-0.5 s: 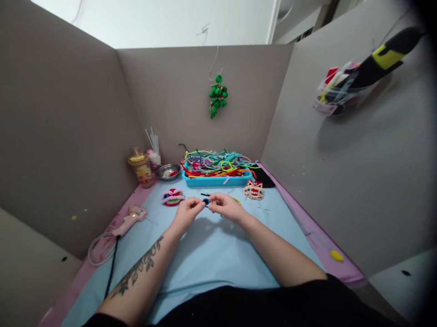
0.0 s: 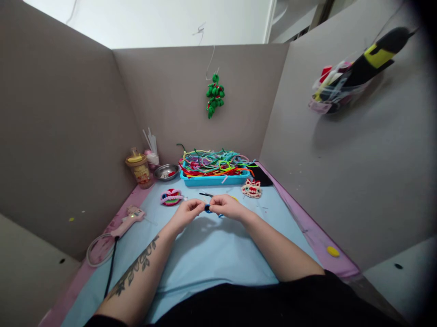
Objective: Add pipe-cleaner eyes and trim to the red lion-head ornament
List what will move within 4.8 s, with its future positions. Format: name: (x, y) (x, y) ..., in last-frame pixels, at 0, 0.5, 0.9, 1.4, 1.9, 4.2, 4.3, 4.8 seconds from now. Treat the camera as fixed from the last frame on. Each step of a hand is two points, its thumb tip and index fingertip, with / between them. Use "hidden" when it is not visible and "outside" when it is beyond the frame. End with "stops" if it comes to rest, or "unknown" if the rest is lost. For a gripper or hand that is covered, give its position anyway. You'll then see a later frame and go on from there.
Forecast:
blue pipe-cleaner coil: (207, 208) (206, 208) (205, 206) (205, 208) (205, 206) (194, 196) (194, 196) (192, 189)
pliers with red and yellow handles: (234, 198) (234, 198) (234, 198) (234, 198) (234, 198) hidden hidden (206, 205)
left hand: (207, 206)/(207, 209) (206, 209)/(204, 215) (205, 207)/(202, 213) (206, 209)/(203, 216) (207, 210)/(204, 215) (191, 199)/(192, 199) (192, 198)/(193, 198) (193, 191)/(194, 191)
right hand: (209, 208)/(212, 211) (209, 212)/(209, 210) (209, 207)/(208, 209) (206, 208)/(204, 207) (207, 207)/(205, 206) unknown

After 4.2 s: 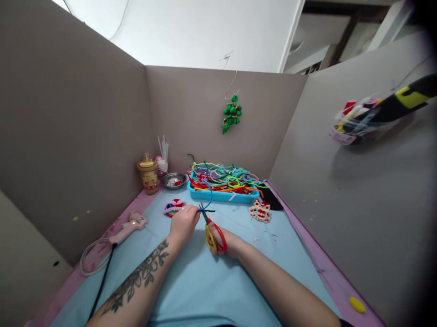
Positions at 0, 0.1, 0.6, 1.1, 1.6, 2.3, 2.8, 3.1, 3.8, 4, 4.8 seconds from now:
blue pipe-cleaner coil: (201, 210) (201, 210) (200, 203) (200, 175) (198, 206) (213, 221) (213, 223) (213, 222) stops
pliers with red and yellow handles: hidden hidden (214, 222) (221, 191) (227, 217) (232, 214) stops
left hand: (198, 213)/(198, 213) (199, 213)/(199, 213) (200, 204)/(201, 205) (203, 177)/(200, 182) (202, 207)/(198, 214) (216, 225)/(209, 230) (217, 227)/(210, 232) (217, 227)/(209, 231) (216, 225)/(211, 230) (217, 227)/(209, 232) (217, 224)/(220, 217)

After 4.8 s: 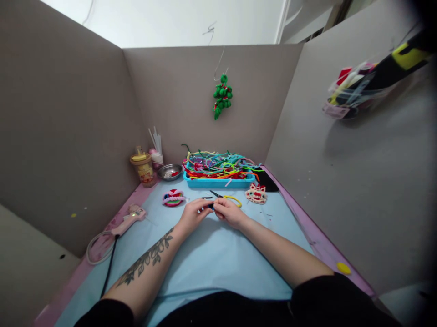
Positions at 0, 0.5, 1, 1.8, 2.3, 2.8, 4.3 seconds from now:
left hand: (212, 210)/(215, 203) (213, 209)/(212, 199) (213, 207)/(209, 212) (214, 208)/(212, 208) (210, 203)/(211, 203) (209, 203)/(212, 204) (211, 205)/(207, 212)
right hand: (213, 205)/(216, 210) (215, 202)/(218, 207) (215, 201)/(217, 206) (214, 206)/(218, 208) (218, 209)/(216, 212) (219, 217)/(213, 217) (215, 207)/(212, 199)

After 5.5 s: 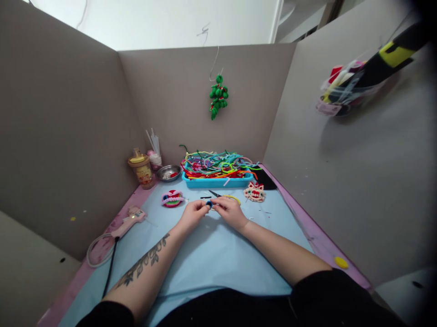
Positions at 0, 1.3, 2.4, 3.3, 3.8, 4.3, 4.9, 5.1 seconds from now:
blue pipe-cleaner coil: (209, 203) (210, 208) stops
right hand: (213, 206)/(209, 202) (214, 208)/(210, 205) (212, 216)/(215, 213) (211, 212)/(208, 203) (210, 213)/(207, 208) (210, 212)/(208, 212) (211, 216)/(210, 213) (212, 214)/(210, 208)

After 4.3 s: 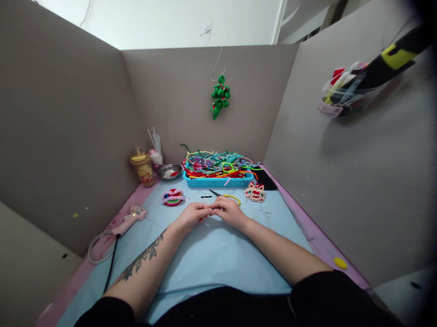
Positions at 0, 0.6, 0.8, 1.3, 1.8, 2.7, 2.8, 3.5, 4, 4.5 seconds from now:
left hand: (213, 211)/(213, 215) (214, 212)/(210, 218) (213, 209)/(209, 215) (211, 205)/(209, 210) (213, 207)/(211, 203) (211, 209)/(213, 203) (212, 209)/(213, 202) (213, 210)/(214, 203) (212, 206)/(212, 206) (213, 208)/(212, 209)

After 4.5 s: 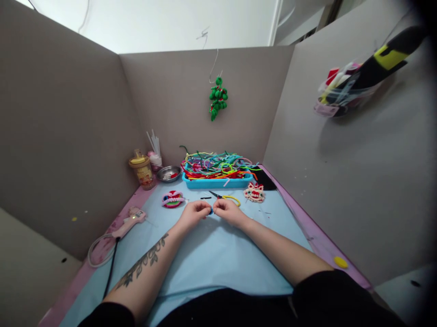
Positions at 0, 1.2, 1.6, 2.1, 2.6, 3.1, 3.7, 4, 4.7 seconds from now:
blue pipe-cleaner coil: (211, 211) (212, 211) (210, 211) (211, 210) (211, 207) (215, 202) (212, 205) (210, 207) (209, 211)
left hand: (212, 209)/(211, 210) (213, 208)/(211, 207) (204, 198)/(202, 202) (206, 163)/(204, 166) (201, 159)/(202, 160) (203, 168)/(202, 173) (202, 202)/(201, 197) (209, 207)/(209, 211) (209, 209)/(208, 213)

